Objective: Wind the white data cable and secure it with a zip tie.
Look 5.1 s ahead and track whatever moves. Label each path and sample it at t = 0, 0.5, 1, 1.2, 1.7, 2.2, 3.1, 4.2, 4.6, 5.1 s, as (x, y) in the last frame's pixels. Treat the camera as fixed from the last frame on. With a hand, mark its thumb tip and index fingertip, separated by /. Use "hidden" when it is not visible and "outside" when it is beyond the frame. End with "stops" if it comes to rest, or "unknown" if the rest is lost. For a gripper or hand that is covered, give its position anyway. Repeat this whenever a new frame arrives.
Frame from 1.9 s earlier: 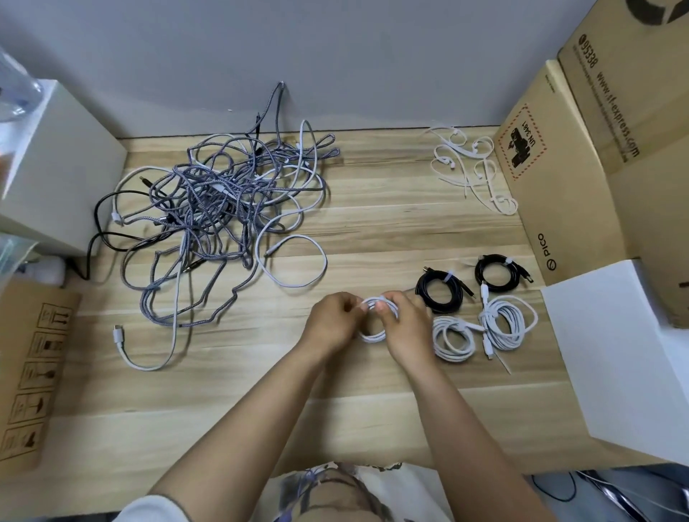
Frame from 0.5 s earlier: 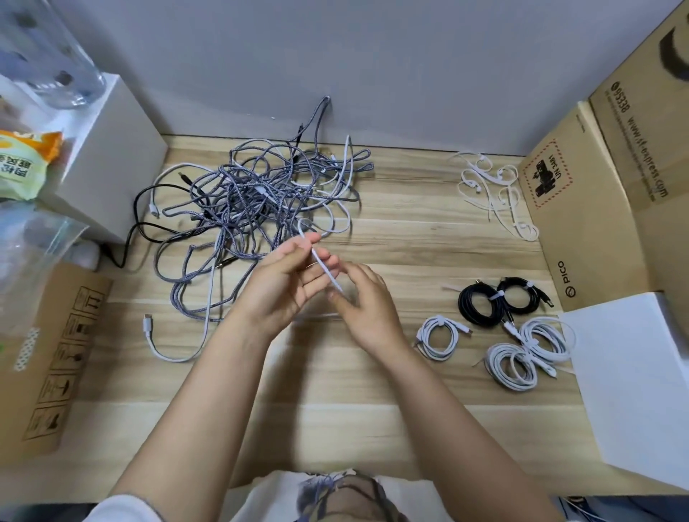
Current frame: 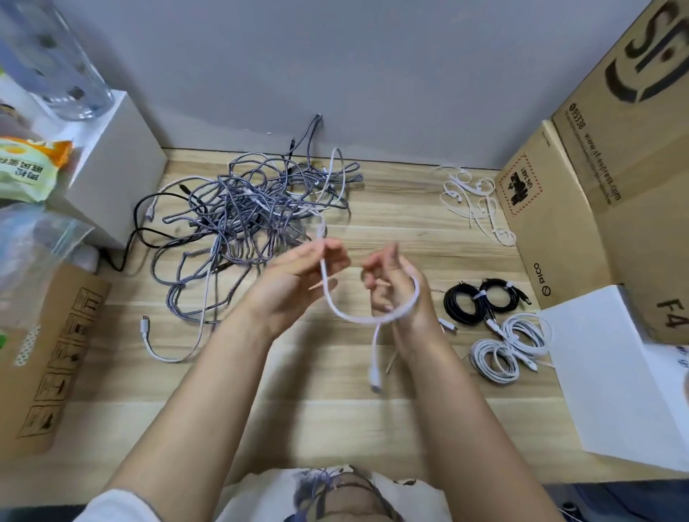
white data cable: (361, 315) (394, 300) (422, 276) (401, 270) (452, 265) (465, 258) (384, 324) (370, 336) (382, 322) (336, 305)
left hand: (328, 245)/(339, 246) (300, 213)/(305, 220) (310, 210)/(318, 218) (358, 244)/(366, 243) (301, 246)/(311, 240) (293, 229)/(306, 223) (301, 275)/(310, 269) (331, 308)/(327, 325) (365, 267)/(367, 290) (332, 223)/(354, 214)
right hand: (387, 240)/(365, 264) (342, 273)/(344, 301) (377, 243)/(370, 249) (340, 256)/(342, 229) (412, 237)/(391, 273) (418, 228)/(403, 274) (398, 297)/(394, 274) (382, 341)/(386, 287) (360, 277)/(350, 292) (328, 319)/(318, 340)

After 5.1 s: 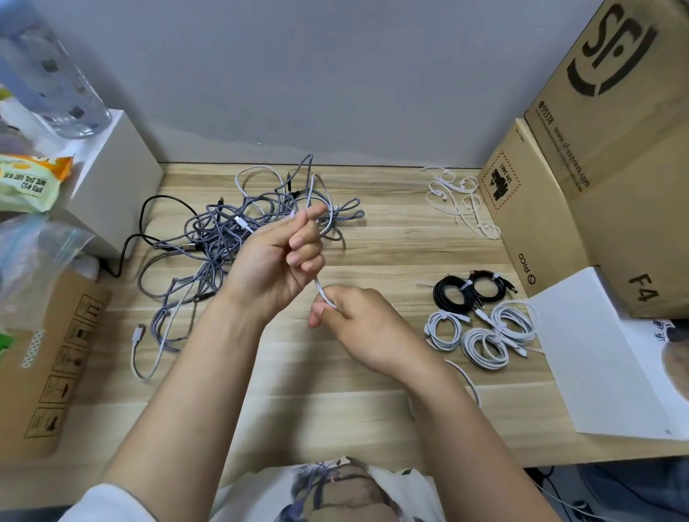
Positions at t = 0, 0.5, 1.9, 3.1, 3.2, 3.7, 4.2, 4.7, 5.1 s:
white data cable: (323, 293) (326, 292) (333, 277) (320, 259) (335, 270) (341, 267) (314, 246) (345, 283) (332, 248)
left hand: (314, 213)/(335, 206) (343, 291)/(364, 303) (349, 264)/(363, 254) (337, 234)/(350, 219) (352, 266)/(368, 270) (345, 250)/(351, 291) (317, 207)/(341, 191) (354, 254)/(363, 313) (330, 214)/(349, 241)
right hand: (316, 305)/(306, 325) (316, 293)/(316, 275) (311, 302)/(331, 305) (318, 297)/(331, 308) (323, 294)/(330, 298) (358, 243)/(334, 247) (318, 292)/(318, 307) (346, 273)/(356, 282) (362, 249)/(343, 252)

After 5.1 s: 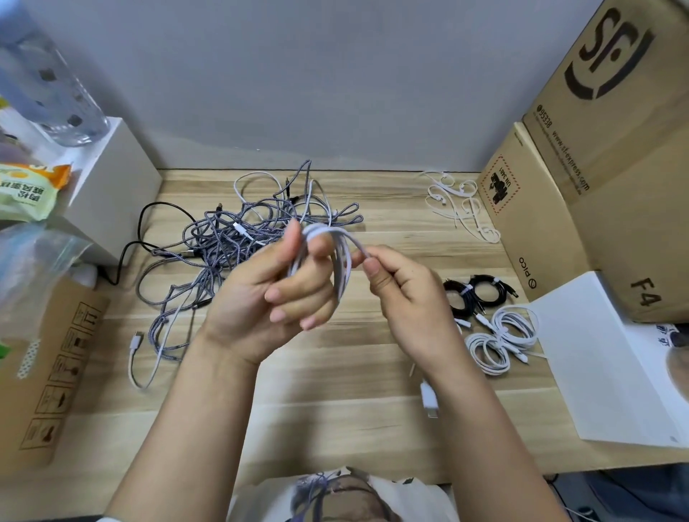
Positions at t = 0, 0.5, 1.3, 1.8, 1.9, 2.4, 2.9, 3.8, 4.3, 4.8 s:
white data cable: (328, 256) (322, 256) (371, 308) (372, 253) (377, 243) (376, 211) (367, 210) (342, 240) (349, 235) (366, 254)
white zip tie: hidden hidden hidden hidden hidden (443, 179) (430, 189) (379, 245) (414, 260) (357, 243)
left hand: (326, 221)/(345, 250) (346, 246)/(350, 222) (382, 268)/(356, 346) (362, 193)/(375, 248) (375, 200)/(389, 246) (366, 198)/(365, 220) (359, 195)/(357, 217) (334, 225)/(336, 251) (347, 231)/(346, 239) (381, 254)/(378, 251)
right hand: (359, 257)/(340, 259) (321, 323)/(314, 318) (327, 317)/(336, 305) (367, 215)/(386, 265) (389, 199)/(380, 249) (384, 152)/(380, 176) (411, 203)/(421, 199) (393, 222)/(394, 202) (362, 265)/(372, 261) (357, 264)/(357, 264)

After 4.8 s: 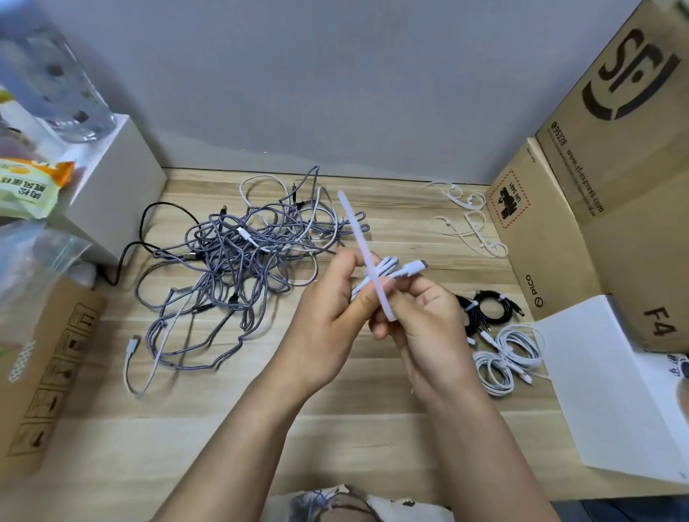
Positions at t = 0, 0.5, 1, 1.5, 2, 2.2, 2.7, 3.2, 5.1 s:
white data cable: (379, 274) (369, 278) (356, 275) (349, 274) (351, 270) (351, 270) (350, 272) (351, 273) hidden
white zip tie: (369, 262) (378, 244) (367, 245) (408, 253) (364, 265) (365, 265) (364, 268) (364, 272) hidden
left hand: (395, 277)/(391, 273) (377, 277)/(381, 280) (363, 269)/(359, 290) (355, 260)/(356, 291) (360, 259)/(361, 281) (362, 262)/(356, 287) (359, 266)/(351, 286) (361, 272)/(349, 287) unknown
right hand: (368, 284)/(368, 285) (366, 295)/(360, 282) (360, 282)/(359, 292) (404, 262)/(389, 327) (366, 276)/(392, 331) (373, 279)/(395, 326) (371, 280)/(394, 325) (370, 282)/(392, 324) (258, 272)/(269, 284)

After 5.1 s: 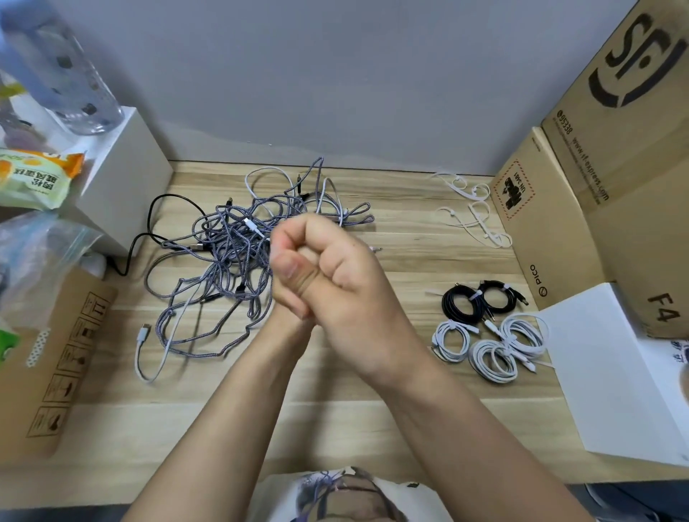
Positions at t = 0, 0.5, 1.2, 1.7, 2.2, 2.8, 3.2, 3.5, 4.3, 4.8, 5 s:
white data cable: hidden hidden (358, 282) (358, 293) (356, 304) (346, 307) (350, 330) (375, 319) (416, 302) (426, 292) (426, 299)
white zip tie: hidden hidden (387, 262) (372, 289) (371, 297) (357, 302) (372, 302) (380, 303) (396, 303) (409, 296) (414, 300)
right hand: (269, 252)/(280, 264) (329, 256)/(332, 261) (395, 278)/(405, 315) (402, 300)/(425, 338) (387, 289)/(417, 328) (354, 301)/(365, 281) (333, 299)/(338, 302) (297, 273)/(304, 275) (411, 294)/(415, 288) (425, 290)/(430, 275) (425, 292)/(433, 280)

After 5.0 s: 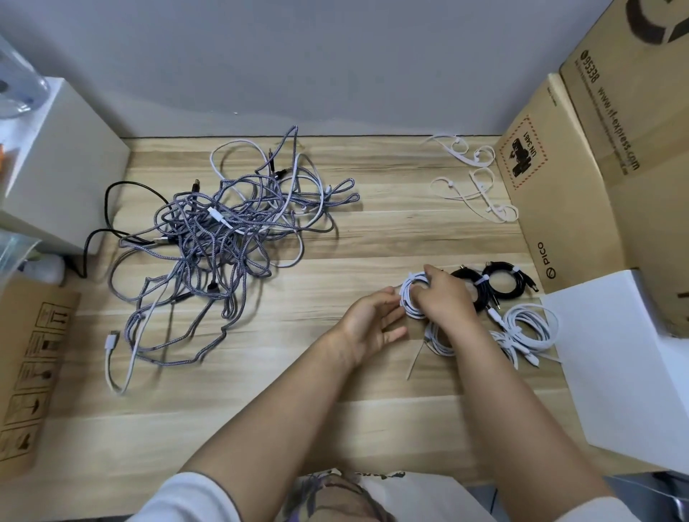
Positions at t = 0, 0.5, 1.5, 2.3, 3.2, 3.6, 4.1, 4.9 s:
long white data cable: (236, 179) (236, 179) (243, 259) (287, 284) (333, 330) (340, 282) (277, 314) (320, 347)
left hand: (400, 301)/(403, 293) (315, 307)/(323, 286) (255, 277)/(258, 235) (261, 232)/(267, 226) (266, 230)/(259, 223) (261, 253)/(276, 233) (275, 246)/(331, 262) (293, 274)/(298, 316)
right hand: (416, 281)/(427, 265) (344, 285)/(350, 263) (255, 285)/(297, 329) (277, 346)/(327, 363) (256, 292)/(273, 330) (291, 293)/(326, 337) (253, 322)/(278, 329) (304, 289)/(301, 315)

